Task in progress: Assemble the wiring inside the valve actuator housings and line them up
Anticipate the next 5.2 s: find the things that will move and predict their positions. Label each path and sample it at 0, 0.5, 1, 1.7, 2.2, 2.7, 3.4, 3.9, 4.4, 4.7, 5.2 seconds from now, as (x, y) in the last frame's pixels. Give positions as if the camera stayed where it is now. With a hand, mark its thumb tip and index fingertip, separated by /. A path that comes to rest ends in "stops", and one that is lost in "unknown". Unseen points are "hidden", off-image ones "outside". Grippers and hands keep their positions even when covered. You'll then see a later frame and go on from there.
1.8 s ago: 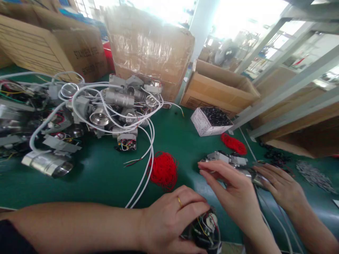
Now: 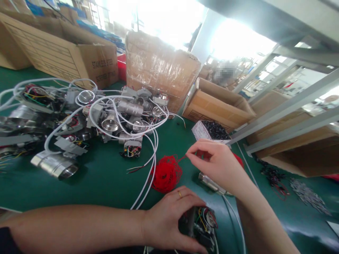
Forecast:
valve actuator with white cable: (201, 226) (201, 221) (203, 222) (202, 226) (202, 220) (203, 224) (209, 237) (206, 240) stops
red rubber sealing ring: (182, 159) (188, 166) (186, 160) hidden hidden (225, 209) outside (215, 250) (213, 245) (212, 240) (215, 242)
left hand: outside/(208, 210) outside/(207, 206) outside/(207, 208) outside/(210, 211) outside/(206, 202) (202, 247)/(209, 203) (211, 215)/(212, 215) (205, 214)/(209, 216) (205, 216)/(216, 217) (203, 215)/(211, 216) (201, 210)/(209, 212)
right hand: (190, 154)/(187, 162) (194, 154)/(193, 158) (187, 153)/(186, 157) (196, 166)/(193, 166) (200, 174)/(196, 176) (229, 203)/(232, 205) outside (219, 231)/(218, 244) (214, 222)/(210, 232) (217, 220)/(214, 226) (220, 222)/(215, 223)

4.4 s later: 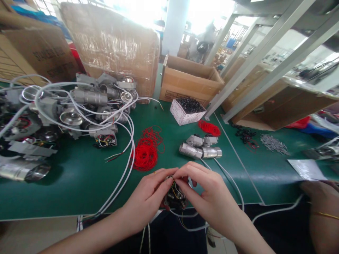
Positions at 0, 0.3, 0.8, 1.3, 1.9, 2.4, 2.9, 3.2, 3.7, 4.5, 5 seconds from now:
red rubber sealing ring: (179, 195) (180, 193) (182, 193) (182, 192) (180, 193) (181, 193) (181, 194) (182, 192) stops
left hand: (173, 176)/(185, 175) (173, 177)/(183, 176) (170, 173)/(181, 174) (173, 175)/(182, 177) (171, 173)/(182, 178) (172, 174)/(181, 177) (172, 176)/(182, 181) (173, 176)/(181, 178) (173, 174)/(180, 174) (173, 175)/(181, 169) (171, 197)/(177, 168)
right hand: (179, 178)/(174, 186) (183, 177)/(180, 182) (185, 177)/(180, 179) (180, 175)/(177, 176) (178, 174)/(177, 180) (178, 175)/(178, 181) (178, 176)/(178, 182) (181, 177)/(184, 181) (183, 189)/(182, 181) (189, 190)/(188, 189) (185, 198)/(185, 187)

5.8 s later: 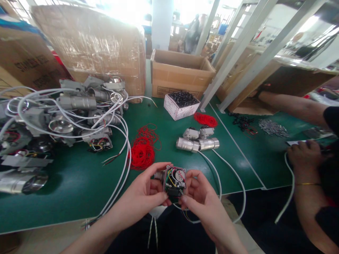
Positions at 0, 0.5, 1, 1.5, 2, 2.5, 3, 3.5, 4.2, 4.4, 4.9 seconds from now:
right hand: (177, 197)/(185, 180) (182, 196)/(184, 179) (183, 172)/(185, 172) (183, 181)/(186, 173) (184, 185)/(190, 172) (182, 180)/(187, 173) (182, 185)/(186, 180) (183, 168)/(185, 168) (180, 187)/(185, 182) (179, 193)/(184, 183) (176, 192)/(184, 180)

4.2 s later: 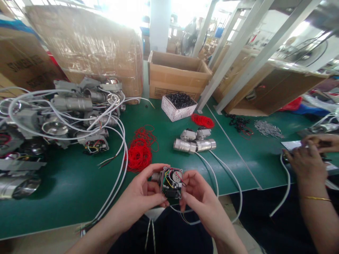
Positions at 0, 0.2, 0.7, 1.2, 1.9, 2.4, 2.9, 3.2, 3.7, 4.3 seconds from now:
valve actuator with white cable: (172, 182) (172, 182) (171, 181) (172, 182) (172, 182) (162, 170) (161, 164) (161, 165) (161, 165) (161, 172)
small black plastic part: hidden hidden hidden hidden hidden (144, 107) (144, 107) (144, 107) (153, 122) (177, 163)
left hand: (172, 199)/(167, 168) (172, 198)/(167, 169) (172, 198)/(167, 168) (170, 196)/(168, 168) (170, 198)/(167, 167) (166, 184)/(165, 162) (162, 179)/(166, 155) (156, 169)/(165, 154) (155, 164)/(164, 157) (164, 162)/(161, 164)
right hand: (177, 189)/(182, 184) (176, 195)/(181, 185) (173, 195)/(181, 182) (176, 191)/(181, 180) (179, 186)/(180, 176) (173, 140)/(169, 137) (174, 97)/(169, 98) (141, 107)/(143, 103) (140, 114)/(142, 111) (177, 162)/(176, 166)

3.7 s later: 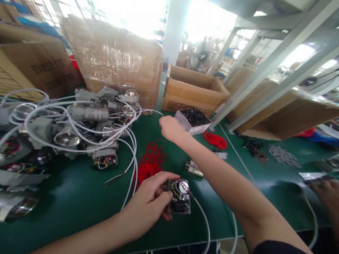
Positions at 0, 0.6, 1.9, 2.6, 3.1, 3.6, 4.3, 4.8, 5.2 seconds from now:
valve actuator with white cable: (179, 196) (180, 205) (177, 204) (179, 206) (175, 204) (174, 203) (183, 196) (187, 170) (195, 170)
small black plastic part: (169, 139) (203, 201) hidden hidden hidden hidden hidden hidden hidden
valve actuator with white cable: (194, 168) (194, 168) (194, 168) (194, 168) (194, 168) (194, 168) (194, 168) (199, 162) (220, 166)
valve actuator with white cable: (221, 157) (221, 157) (221, 157) (221, 157) (221, 157) (221, 157) (221, 157) (224, 164) (238, 164)
left hand: (174, 195)/(180, 183) (184, 193)/(179, 193) (176, 227)/(184, 192) (176, 225)/(183, 194) (176, 225)/(184, 191) (176, 225)/(183, 190) (192, 191)/(176, 173) (197, 161)/(181, 151) (198, 153)/(191, 155)
right hand: (154, 128)/(156, 124) (203, 200)/(204, 207) (186, 204)/(183, 219) (177, 198)/(186, 210) (181, 204)/(179, 219) (181, 205)/(182, 215) (198, 206)/(186, 201) (196, 173)/(194, 155) (219, 176)/(213, 162)

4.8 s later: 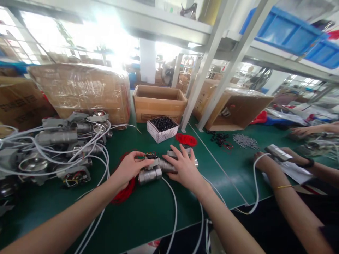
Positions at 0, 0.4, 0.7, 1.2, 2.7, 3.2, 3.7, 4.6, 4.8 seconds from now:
valve actuator with white cable: (150, 169) (163, 169) (184, 163) stops
valve actuator with white cable: (168, 162) (189, 162) (201, 159) stops
valve actuator with white cable: (190, 159) (204, 157) (214, 159) (213, 157) (218, 156) stops
valve actuator with white cable: (99, 116) (99, 116) (99, 116) (99, 116) (97, 121) (106, 117) (120, 143) (151, 197) (150, 198)
left hand: (157, 160)/(147, 155) (165, 154)/(160, 158) (185, 151)/(183, 153) (179, 171)/(183, 165) (70, 151)/(73, 156) (37, 140)/(53, 150) (57, 142)/(65, 150) (148, 210)/(151, 185) (150, 216)/(151, 186)
right hand: (169, 173)/(163, 157) (191, 171)/(184, 159) (204, 166)/(195, 157) (201, 159)/(198, 150) (95, 119)/(102, 122) (106, 106)/(114, 111) unknown

